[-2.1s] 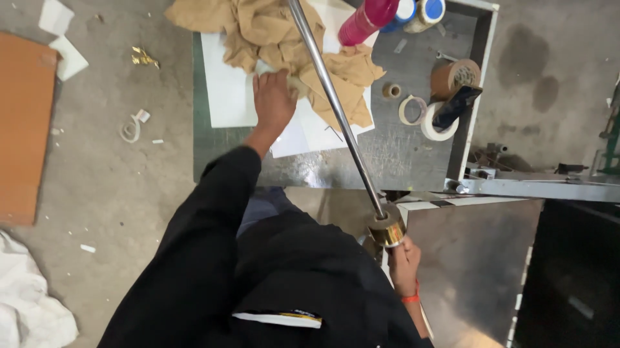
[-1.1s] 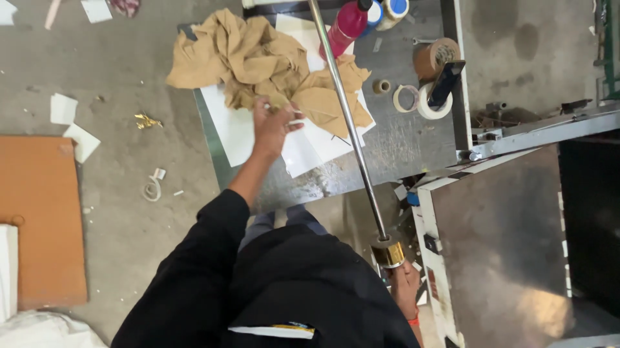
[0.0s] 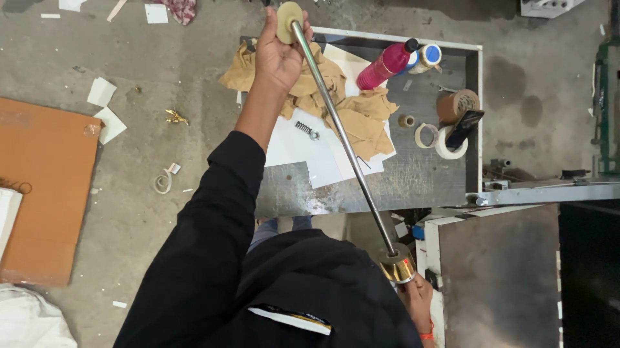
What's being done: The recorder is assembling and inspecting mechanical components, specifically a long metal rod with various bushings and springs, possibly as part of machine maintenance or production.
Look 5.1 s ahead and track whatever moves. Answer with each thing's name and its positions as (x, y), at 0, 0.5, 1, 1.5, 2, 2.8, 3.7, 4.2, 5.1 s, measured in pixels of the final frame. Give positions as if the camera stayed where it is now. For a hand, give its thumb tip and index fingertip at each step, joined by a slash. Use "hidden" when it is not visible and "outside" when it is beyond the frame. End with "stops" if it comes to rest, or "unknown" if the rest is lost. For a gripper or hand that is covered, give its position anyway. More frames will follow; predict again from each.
long metal rod with gold foil roll: (349, 155) (351, 167) (334, 142) (321, 141) (324, 143) (373, 171) (370, 173) (363, 177) (375, 177)
cream plastic disc bushing: (289, 22) (329, 99) (360, 188) (346, 185) (360, 194) (393, 243) (397, 259) (392, 262) (395, 244)
metal coil spring: (303, 127) (303, 127) (303, 127) (303, 127) (303, 127) (299, 128) (322, 37) (325, 38) (393, 234)
left hand: (265, 12)/(291, 9) (339, 105)/(339, 87) (354, 192)/(362, 171) (333, 182)/(350, 168) (349, 198)/(362, 180) (301, 130)/(299, 125) (315, 23)/(317, 28) (340, 46)/(333, 41) (311, 144)/(317, 132)
right hand: (408, 275)/(401, 283) (402, 269)/(397, 270) (372, 216)/(367, 226) (362, 212)/(359, 219) (373, 221)/(369, 226) (403, 266)/(395, 274) (411, 280)/(400, 285) (407, 284)/(396, 285) (409, 263)/(400, 269)

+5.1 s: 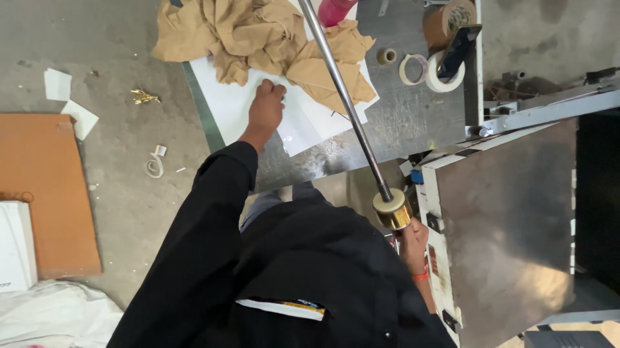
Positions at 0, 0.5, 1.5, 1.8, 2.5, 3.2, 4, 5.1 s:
long metal rod with gold foil roll: (358, 130) (354, 128) (336, 154) (316, 165) (295, 177) (297, 159) (295, 152) (294, 150)
cream plastic disc bushing: (388, 200) (395, 215) (384, 214) (341, 183) (290, 176) (286, 160) (285, 152) (284, 151)
metal coil spring: (385, 191) (393, 209) (380, 209) (336, 179) (275, 184) (279, 163) (279, 154) (273, 155)
small metal locking collar: (281, 96) (263, 9) (280, 84) (323, 171) (264, 178) (266, 163) (266, 156) (263, 154)
small black hex key: (339, 114) (339, 114) (339, 114) (339, 114) (339, 114) (339, 114) (339, 136) (323, 141)
left hand: (281, 106)/(284, 91) outside/(259, 5) (290, 88)/(297, 82) (316, 175)/(322, 170) (262, 178)/(260, 175) (265, 168)/(263, 160) (265, 158)/(261, 156) (263, 155)/(260, 155)
right hand: (404, 219)/(395, 225) (411, 232)/(402, 238) (402, 232)/(396, 238) (366, 199)/(368, 203) (318, 180)/(320, 174) (332, 135)/(332, 133) (334, 145)/(339, 130) (319, 147)/(323, 148)

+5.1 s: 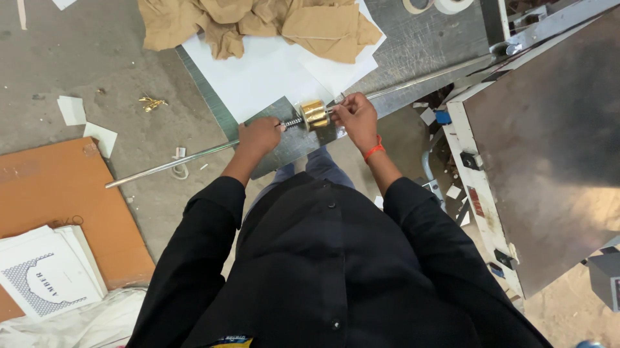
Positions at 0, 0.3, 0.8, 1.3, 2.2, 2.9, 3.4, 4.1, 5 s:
long metal rod with gold foil roll: (312, 115) (312, 115) (314, 113) (316, 114) (313, 116) (310, 119) (319, 147) (463, 170) (575, 224)
cream plastic disc bushing: (302, 118) (304, 118) (306, 116) (308, 117) (306, 118) (301, 121) (307, 147) (459, 165) (573, 216)
metal coil spring: (293, 122) (294, 122) (296, 121) (296, 122) (292, 121) (289, 125) (288, 150) (455, 159) (571, 205)
small metal locking collar: (282, 126) (283, 127) (284, 125) (285, 126) (281, 123) (279, 127) (279, 151) (447, 153) (570, 195)
left hand: (282, 127)/(279, 129) (283, 127)/(279, 128) (284, 127)/(279, 129) (285, 128)/(281, 127) (281, 123)/(276, 122) (280, 127)/(275, 126) (280, 154)/(275, 150) (442, 155)/(445, 147) (564, 192)/(577, 187)
right hand: (337, 105)/(342, 105) (330, 108)/(337, 109) (329, 112)/(333, 110) (327, 119)/(332, 111) (337, 113)/(337, 110) (348, 108)/(352, 102) (342, 148)/(358, 146) (468, 189)/(477, 197) (575, 244)/(574, 252)

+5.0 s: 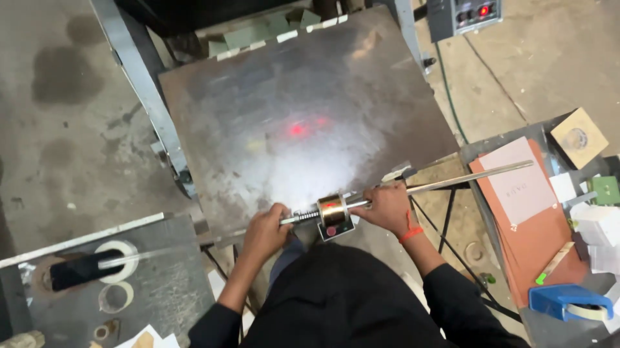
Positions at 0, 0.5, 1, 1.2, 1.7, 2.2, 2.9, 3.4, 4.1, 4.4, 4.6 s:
long metal rod with gold foil roll: (329, 210) (366, 167) (428, 162) (418, 160) (360, 81) (296, 17) outside outside outside outside outside
cream plastic disc bushing: (320, 213) (357, 170) (420, 167) (411, 166) (353, 85) (289, 18) outside outside outside outside outside
metal coil spring: (307, 216) (345, 171) (412, 170) (402, 170) (339, 88) (277, 19) outside outside outside stops
small metal locking collar: (294, 218) (332, 174) (404, 176) (394, 176) (327, 93) (268, 22) outside outside outside stops
left hand: (291, 225)/(287, 213) (327, 180)/(325, 172) (400, 183)/(397, 176) (391, 181)/(388, 173) (323, 97)/(323, 89) (258, 29)/(264, 18) outside outside outside stops
right hand: (351, 213)/(366, 201) (391, 168)/(404, 163) (456, 154)/(449, 151) (440, 151)/(434, 148) (385, 80)/(377, 74) (320, 17)/(318, 10) outside outside outside outside outside

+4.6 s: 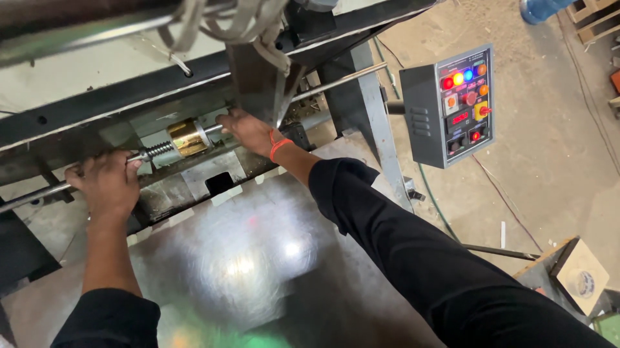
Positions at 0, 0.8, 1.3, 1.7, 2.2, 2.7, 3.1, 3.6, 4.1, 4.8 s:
long metal rod with gold foil roll: (188, 137) (182, 141) (174, 144) (175, 146) (178, 145) (177, 143) (175, 142) (174, 143) (234, 222) outside
cream plastic disc bushing: (173, 142) (171, 145) (162, 149) (162, 151) (165, 149) (164, 148) (162, 147) (163, 148) (223, 227) outside
metal coil spring: (160, 148) (157, 150) (148, 155) (148, 156) (151, 155) (151, 153) (149, 153) (150, 154) (208, 235) outside
small metal locking collar: (144, 154) (142, 156) (130, 160) (130, 162) (135, 160) (133, 159) (133, 157) (133, 159) (191, 244) outside
left hand: (137, 165)/(127, 164) (133, 165)/(122, 160) (125, 168)/(119, 160) (125, 169)/(121, 163) (128, 168)/(122, 161) (128, 166)/(122, 161) (128, 164)/(122, 160) (127, 165)/(121, 160) (183, 254)/(181, 248) outside
right hand: (225, 129)/(221, 124) (211, 139)/(219, 125) (198, 141)/(224, 125) (200, 142)/(224, 127) (201, 141)/(224, 127) (200, 140)/(226, 125) (198, 140)/(222, 121) (199, 141)/(226, 125) (260, 211)/(285, 199) outside

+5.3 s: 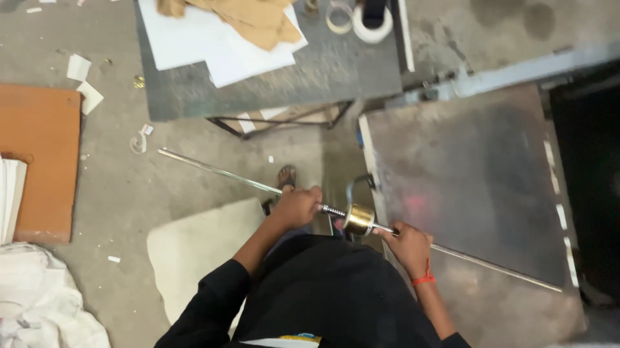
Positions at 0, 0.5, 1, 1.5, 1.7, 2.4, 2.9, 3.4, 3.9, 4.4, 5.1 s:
long metal rod with gold foil roll: (358, 219) (297, 121) (267, 86) (243, 71) (242, 72) (225, 77) stops
cream plastic disc bushing: (348, 217) (286, 119) (257, 88) (232, 74) (232, 74) (216, 78) stops
metal coil spring: (335, 212) (274, 118) (248, 90) (222, 73) (222, 73) (208, 83) (207, 83) stops
small metal locking collar: (324, 208) (261, 116) (235, 92) (211, 74) (210, 75) (196, 84) (195, 84) (194, 81) stops
left hand: (319, 204)/(316, 197) (249, 117)/(251, 112) (223, 93)/(225, 88) (202, 78)/(204, 71) (202, 77)/(203, 71) (188, 85)/(188, 80) (188, 85)/(187, 81) (188, 83)/(186, 80) stops
right hand: (374, 227)/(391, 228) (318, 127)/(339, 128) (286, 85)/(304, 84) (257, 71)/(281, 75) (257, 70)/(280, 74) (236, 72)/(260, 78) (234, 71)/(258, 77) (234, 70)/(258, 77) (235, 70)/(258, 77) (284, 37)/(288, 40) (307, 30)/(312, 27)

